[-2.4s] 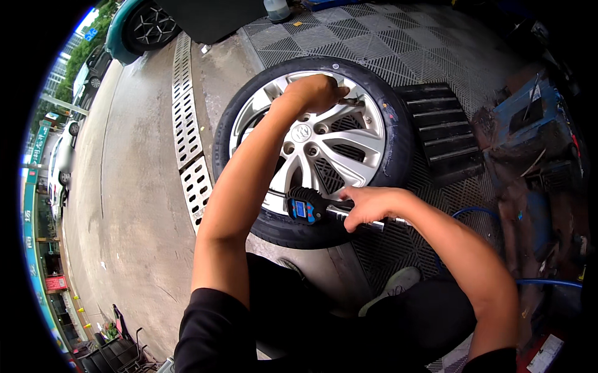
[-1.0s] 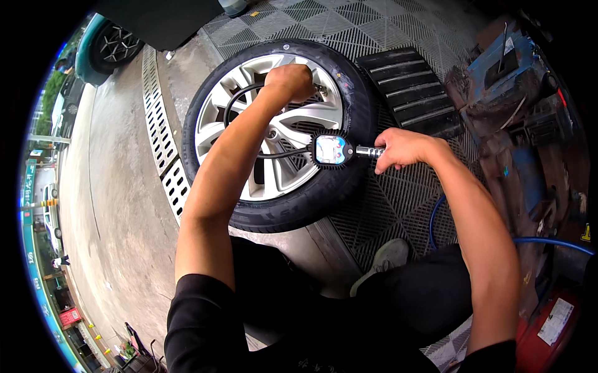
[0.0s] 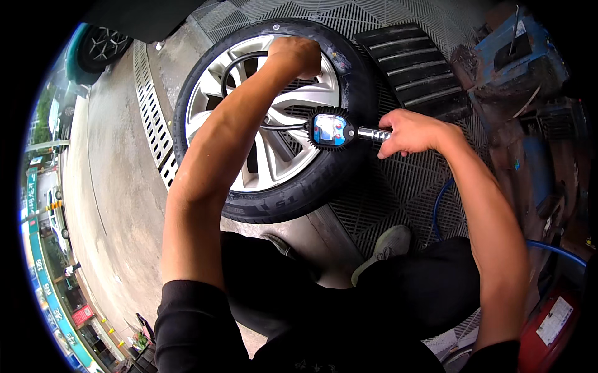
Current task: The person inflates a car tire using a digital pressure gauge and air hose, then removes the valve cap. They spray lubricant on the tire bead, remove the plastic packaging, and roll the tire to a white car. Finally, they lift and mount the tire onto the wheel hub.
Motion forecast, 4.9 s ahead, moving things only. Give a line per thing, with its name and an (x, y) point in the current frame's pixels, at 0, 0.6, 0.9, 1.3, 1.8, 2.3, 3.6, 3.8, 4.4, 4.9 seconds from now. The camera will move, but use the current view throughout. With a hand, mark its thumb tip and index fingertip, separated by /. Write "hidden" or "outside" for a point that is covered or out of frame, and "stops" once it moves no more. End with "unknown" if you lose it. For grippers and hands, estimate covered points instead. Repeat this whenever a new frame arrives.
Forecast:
blue and black digital tire inflator gauge with hose: (331, 130) (350, 120) stops
left hand: (312, 68)/(306, 61) (317, 62)/(316, 59) (320, 58)/(320, 56) (321, 57)/(321, 56) unknown
right hand: (383, 154)/(390, 143) (395, 153)/(398, 141) (394, 153)/(396, 141) (388, 150)/(403, 141) (389, 147)/(401, 138) (389, 148)/(400, 138) (389, 149)/(400, 138) (390, 151)/(401, 138) (391, 153)/(401, 140) (374, 145)/(384, 128)

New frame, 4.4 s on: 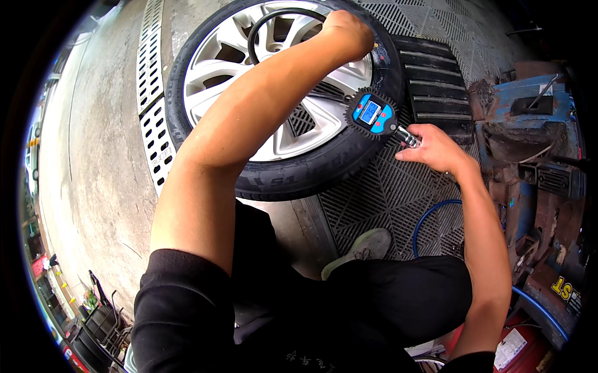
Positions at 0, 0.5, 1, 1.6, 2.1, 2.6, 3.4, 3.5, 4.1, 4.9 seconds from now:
right hand: (401, 158)/(412, 149) (393, 147)/(400, 132) (389, 129)/(400, 136) (388, 129)/(398, 136) (388, 129)/(399, 137) (394, 131)/(393, 134) (394, 129)/(402, 136) (394, 129)/(402, 136) (395, 134)/(397, 135) (394, 157)/(390, 131)

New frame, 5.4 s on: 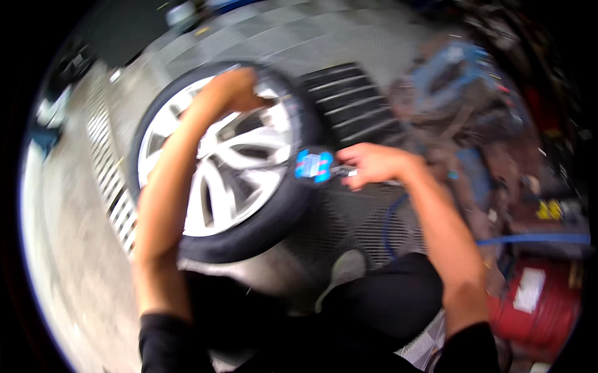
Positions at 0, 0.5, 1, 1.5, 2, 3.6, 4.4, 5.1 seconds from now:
blue and black digital tire inflator gauge with hose: (314, 166) (366, 232) (364, 204) (358, 159) (406, 233) hidden hidden hidden
right hand: (349, 187)/(335, 177) (377, 238)/(371, 215) (386, 168)/(367, 171) (296, 162)/(303, 145) (396, 264)/(405, 259) (519, 315)/(511, 311) (216, 324)/(213, 315) (116, 229)/(119, 239)

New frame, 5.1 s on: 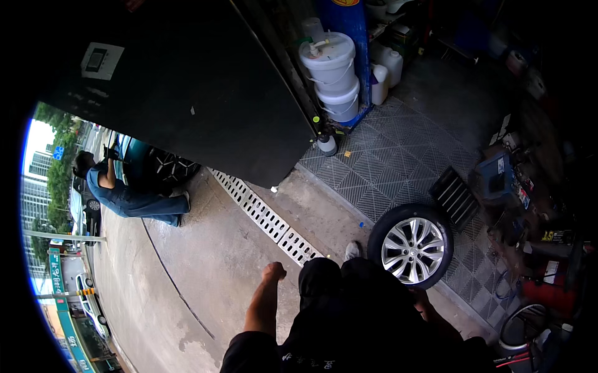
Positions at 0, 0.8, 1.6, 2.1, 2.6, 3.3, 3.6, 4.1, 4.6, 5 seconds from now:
white pump sprayer with black and green top: (326, 144) (315, 140) (338, 147) (385, 201) (401, 214) (410, 213) (404, 213) (408, 215) stops
left hand: (277, 278)/(274, 275) (302, 137)/(295, 130) (321, 153)/(322, 152) (377, 173)/(382, 172) (443, 228)/(442, 222) (418, 151)/(432, 154) (419, 153)/(431, 153) (425, 156)/(435, 156) stops
right hand: (401, 291)/(400, 294) (310, 280)/(312, 279) (312, 235)/(317, 238) (361, 199)/(363, 204) (397, 197)/(394, 203) (419, 228)/(412, 216) (419, 232)/(411, 220) (423, 233)/(418, 223) stops

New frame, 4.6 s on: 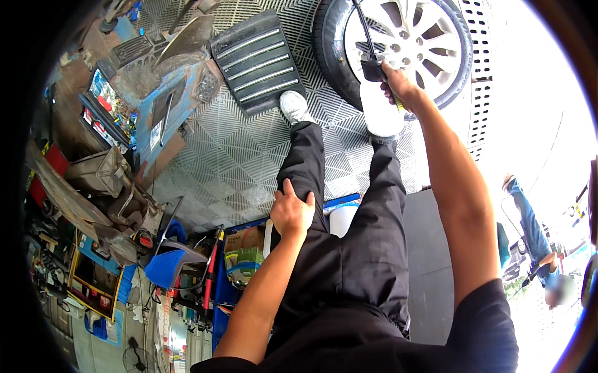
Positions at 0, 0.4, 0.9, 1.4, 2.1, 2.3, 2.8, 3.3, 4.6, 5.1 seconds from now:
white pump sprayer with black and green top: (379, 102) (383, 102) (374, 122) (367, 165) (385, 182) (385, 192) (389, 197) (386, 208) (381, 209) (381, 208)
left hand: (311, 194)/(285, 181) (310, 193)/(285, 181) (311, 191)/(285, 179) (313, 186)/(290, 180) (383, 257)/(382, 256) (384, 267)/(379, 264) (256, 197)/(248, 188) (252, 224)/(247, 219) (128, 103)/(129, 101) (121, 108)/(122, 108)
right hand: (383, 61)/(383, 84) (383, 61)/(384, 87) (353, 143)/(371, 132) (369, 199)/(371, 187) (376, 212)/(375, 204) (365, 239)/(363, 242) (374, 231)/(370, 228) (386, 243)/(388, 237) (363, 245)/(361, 241) (363, 245)/(360, 241)

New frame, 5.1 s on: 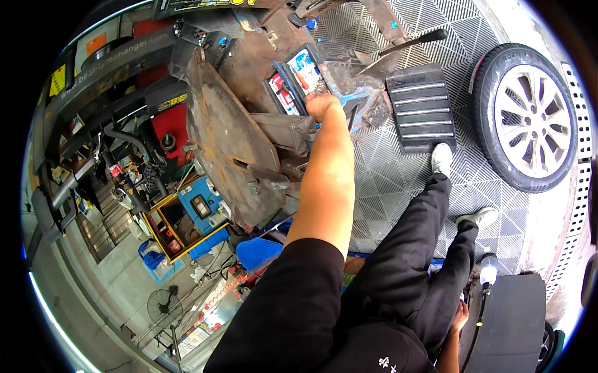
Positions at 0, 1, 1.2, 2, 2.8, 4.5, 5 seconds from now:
left hand: (308, 95)/(308, 95) (311, 89)/(309, 88) (306, 102)/(307, 102) (315, 97)/(310, 92) (321, 112)/(319, 108) (326, 107)/(325, 102) (326, 104)/(325, 101)

